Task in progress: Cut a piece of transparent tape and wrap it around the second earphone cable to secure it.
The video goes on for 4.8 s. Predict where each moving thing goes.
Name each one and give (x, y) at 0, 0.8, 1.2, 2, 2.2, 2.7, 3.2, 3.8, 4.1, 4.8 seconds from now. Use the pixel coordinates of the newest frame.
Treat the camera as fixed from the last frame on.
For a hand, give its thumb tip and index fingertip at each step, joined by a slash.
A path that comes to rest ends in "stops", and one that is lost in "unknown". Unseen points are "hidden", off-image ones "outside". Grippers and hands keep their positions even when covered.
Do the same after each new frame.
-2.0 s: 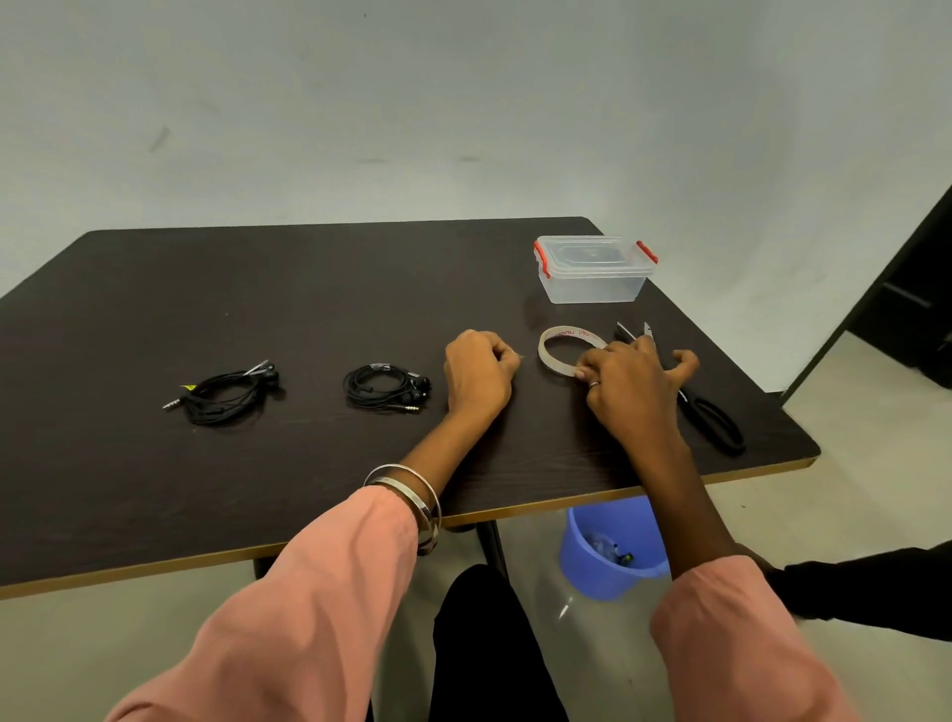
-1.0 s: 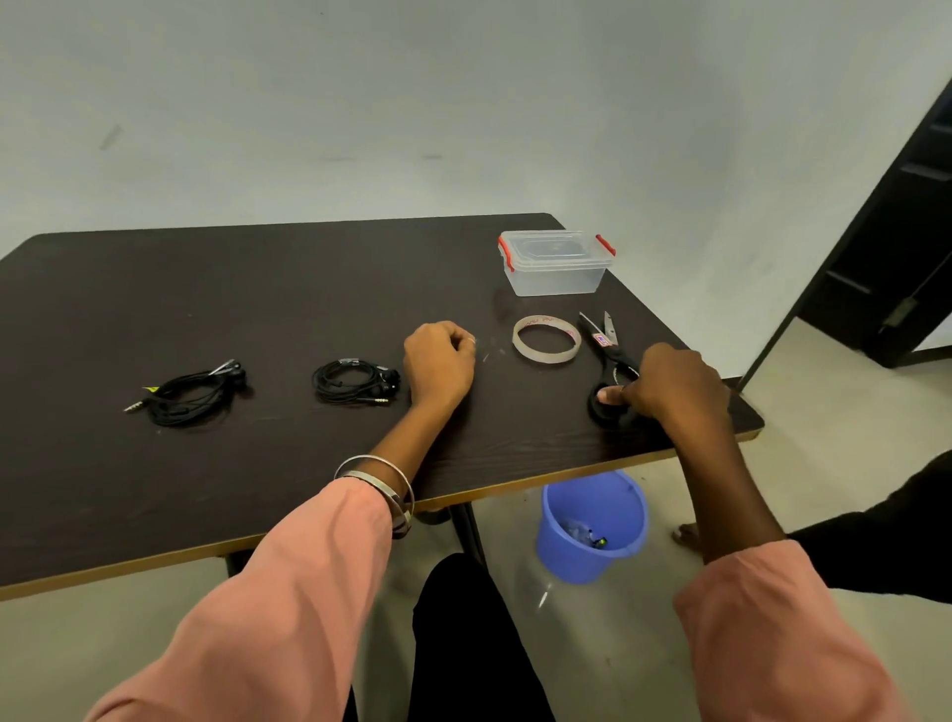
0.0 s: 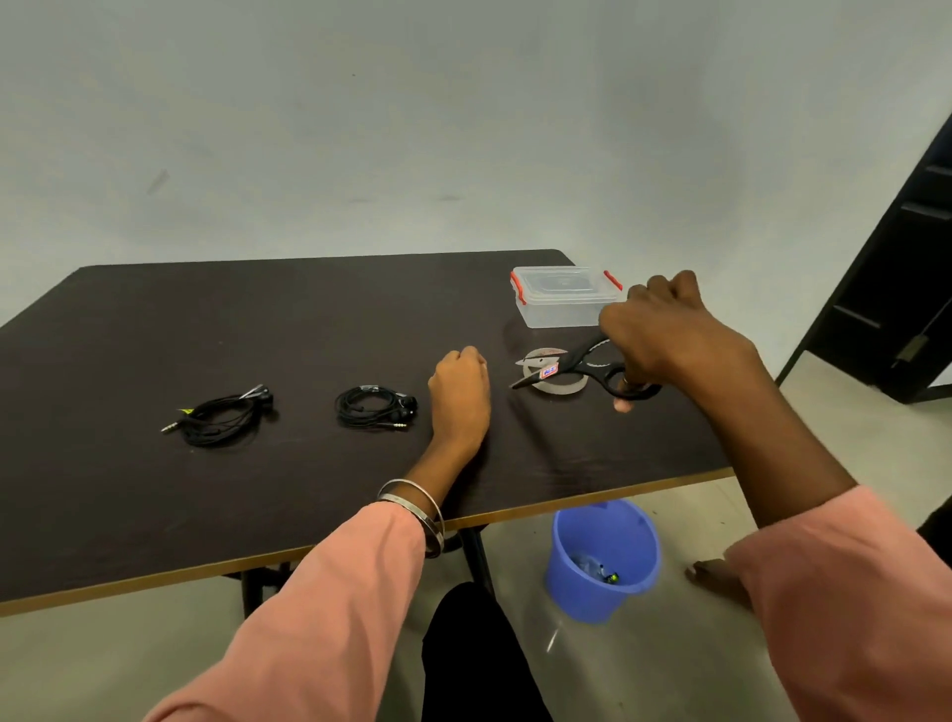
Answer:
black-handled scissors: (583, 365) (556, 330) (577, 334) (633, 401) (622, 400) stops
piece of transparent tape: hidden hidden hidden (482, 366) (471, 358) (338, 348) (232, 341) (227, 374) stops
left hand: (470, 357)/(476, 366) (467, 359)/(475, 367) (464, 358)/(470, 368) (464, 368)/(480, 360) (457, 364)/(472, 353) (326, 362)/(339, 338) (206, 400)/(207, 396) (217, 392)/(221, 398) (218, 380)/(226, 381) (219, 375)/(225, 371)
right hand: (620, 392)/(630, 339) (594, 289)/(585, 292) (615, 341)/(619, 299) (622, 424)/(662, 408) (548, 365)/(564, 377) (341, 343)/(337, 347) (243, 331)/(242, 342) (236, 356)/(218, 356) (237, 362)/(225, 367) (239, 361)/(236, 362)

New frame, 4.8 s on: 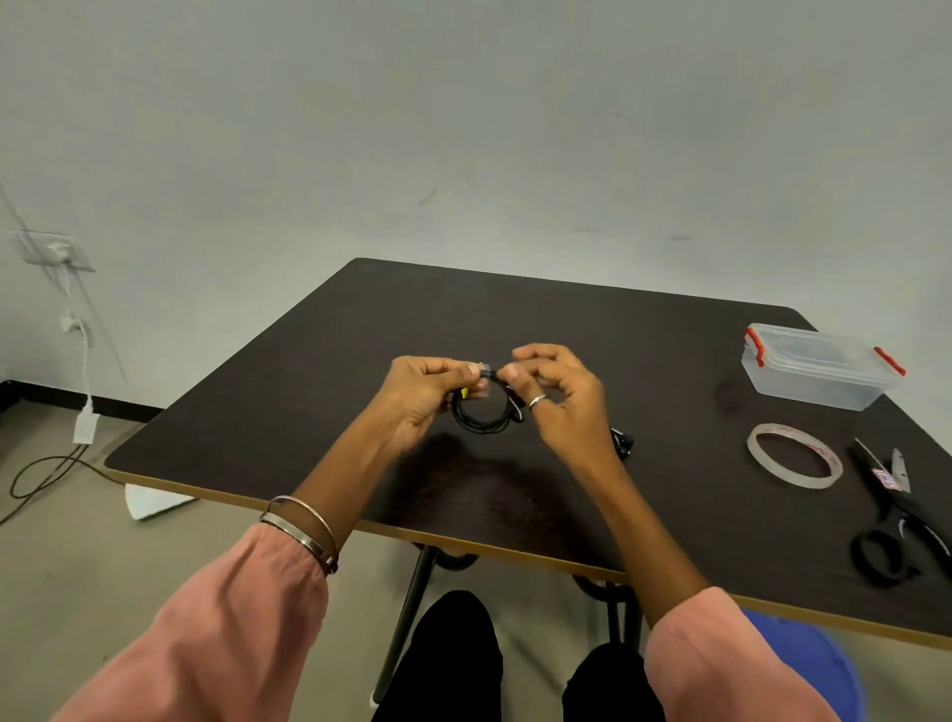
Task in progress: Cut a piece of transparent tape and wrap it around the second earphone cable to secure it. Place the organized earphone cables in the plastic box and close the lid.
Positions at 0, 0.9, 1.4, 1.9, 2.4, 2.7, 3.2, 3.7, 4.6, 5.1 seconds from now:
coiled black earphones with yellow tag: (486, 402) (510, 419) (518, 420) (515, 426) (513, 426) (510, 425) (509, 427) (479, 431) (492, 422) (492, 422)
piece of transparent tape: (486, 371) (518, 394) (523, 393) (520, 398) (517, 400) (515, 395) (509, 398) (478, 407) hidden hidden
left hand: (476, 375)/(481, 373) (508, 396)/(509, 379) (519, 397)/(514, 378) (517, 406)/(510, 367) (518, 408)/(512, 366) (514, 402)/(513, 382) (500, 396)/(498, 387) (467, 402)/(467, 397) (604, 325)/(615, 332) (776, 362)/(773, 358)
right hand: (505, 369)/(500, 369) (523, 401)/(519, 368) (532, 400)/(539, 349) (522, 385)/(552, 345) (522, 382)/(542, 353) (522, 383)/(550, 329) (533, 404)/(555, 340) (508, 398)/(501, 397) (759, 315)/(743, 336) (870, 359)/(917, 365)

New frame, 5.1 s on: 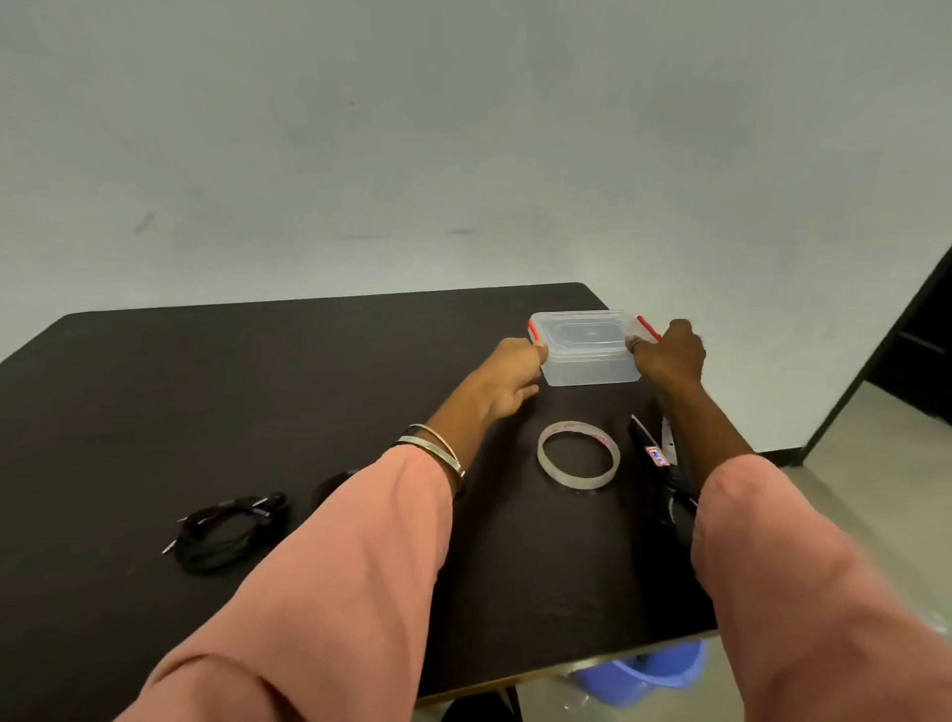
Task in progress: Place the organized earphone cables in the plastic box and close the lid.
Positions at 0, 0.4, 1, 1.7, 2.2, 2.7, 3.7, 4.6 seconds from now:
coiled black earphones with yellow tag: (226, 533) (226, 533) (226, 533) (226, 533) (226, 533) (226, 533) (230, 530) (159, 396)
coiled black earphones: (336, 487) (336, 487) (336, 487) (336, 487) (336, 487) (336, 487) (357, 500) (295, 396)
clear plastic box with red latches: (591, 357) (544, 351) (294, 413) (286, 423) stops
clear plastic lid: (591, 332) (542, 327) (291, 382) (281, 395) (277, 393) (356, 310) (418, 405) (418, 405)
left hand: (548, 357)/(550, 350) (489, 326)/(488, 340) (212, 384)/(225, 407) (155, 412)/(182, 416) (255, 452)/(182, 379) (255, 451)/(167, 380) (231, 502)/(226, 497) (134, 367)/(145, 367)
right hand: (629, 333)/(666, 329) (589, 326)/(611, 321) (362, 379)/(370, 386) (380, 375)/(382, 398) (336, 388)/(362, 424) (412, 339)/(415, 331) (361, 479)/(373, 475) (298, 368)/(300, 370)

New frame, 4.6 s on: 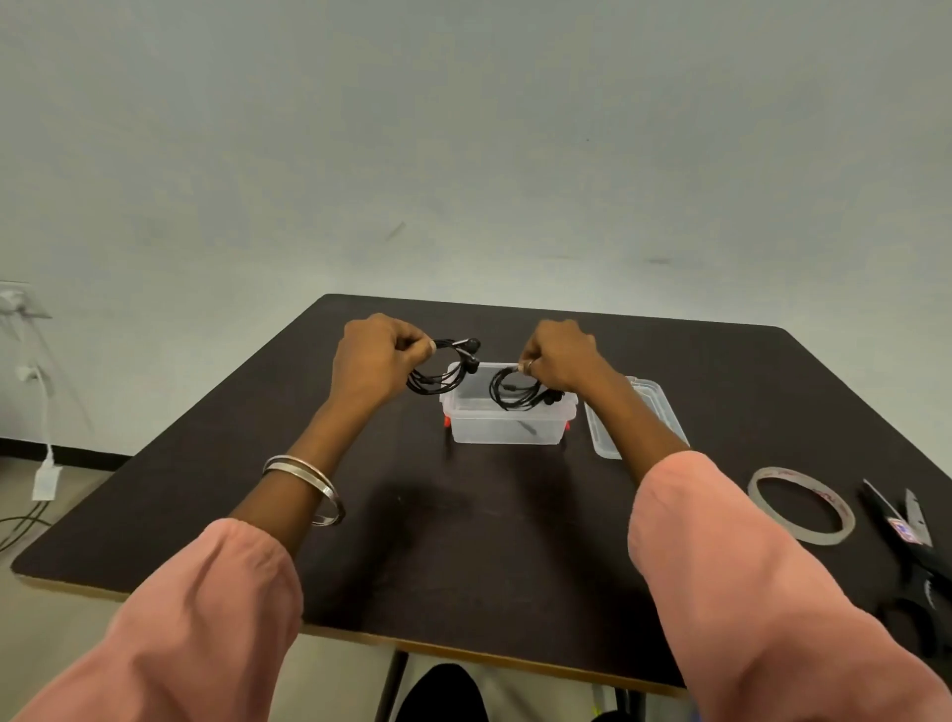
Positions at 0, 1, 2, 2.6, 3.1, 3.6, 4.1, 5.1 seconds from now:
coiled black earphones with yellow tag: (440, 368) (508, 403) (503, 406) (503, 406) (503, 406) hidden hidden hidden
coiled black earphones: (522, 389) (527, 409) (527, 409) (527, 409) (527, 409) hidden hidden hidden
clear plastic lid: (637, 417) (637, 417) (643, 415) (594, 332) (520, 360) (507, 382) stops
left hand: (425, 343)/(429, 344) (489, 386)/(470, 379) (597, 461)/(611, 439) (509, 283)/(525, 311) (462, 350)/(461, 364) (449, 376)/(447, 397) (454, 388)/(448, 393) (452, 379)/(445, 392)
right hand: (525, 365)/(524, 367) (598, 372)/(601, 381) (671, 434)/(682, 412) (664, 361)/(653, 321) (584, 363)/(592, 354) (562, 384)/(572, 371) (563, 391)/(572, 380) (562, 396)/(571, 411)

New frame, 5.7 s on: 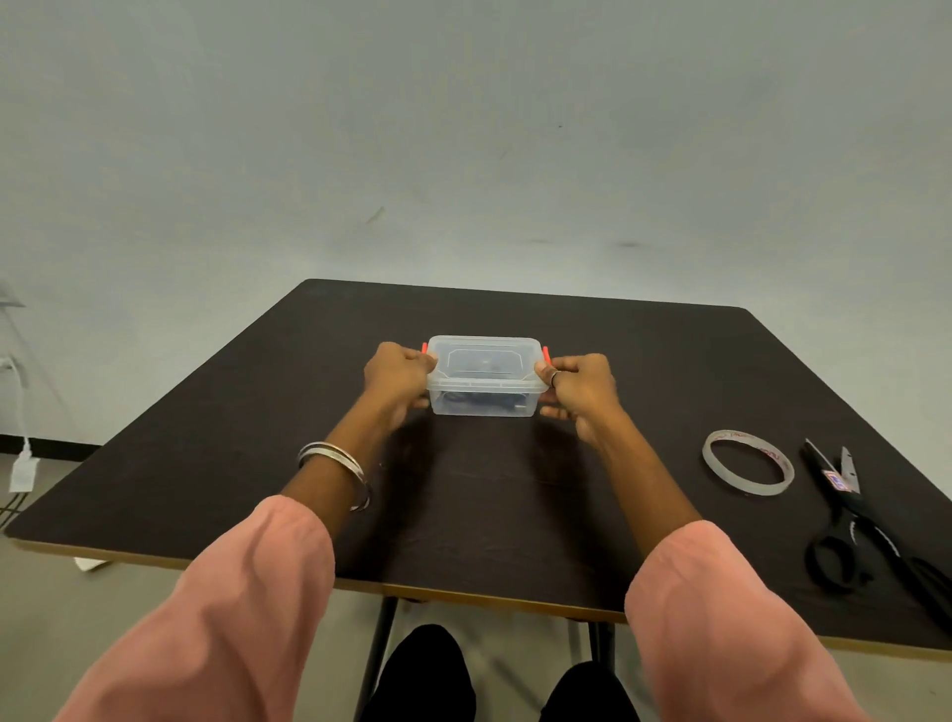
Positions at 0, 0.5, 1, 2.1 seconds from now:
black-handled scissors: (855, 515) (855, 515) (855, 515) (887, 515)
clear plastic box with red latches: (485, 386) (659, 352) (735, 361) (757, 368)
clear plastic lid: (485, 360) (664, 327) (745, 336) (761, 346)
left hand: (431, 355)/(432, 368) (575, 283)/(603, 333) (662, 295)/(681, 341) (786, 478)/(724, 394)
right hand: (539, 366)/(540, 376) (715, 336)/(729, 328) (793, 349)/(808, 343) (824, 480)/(848, 493)

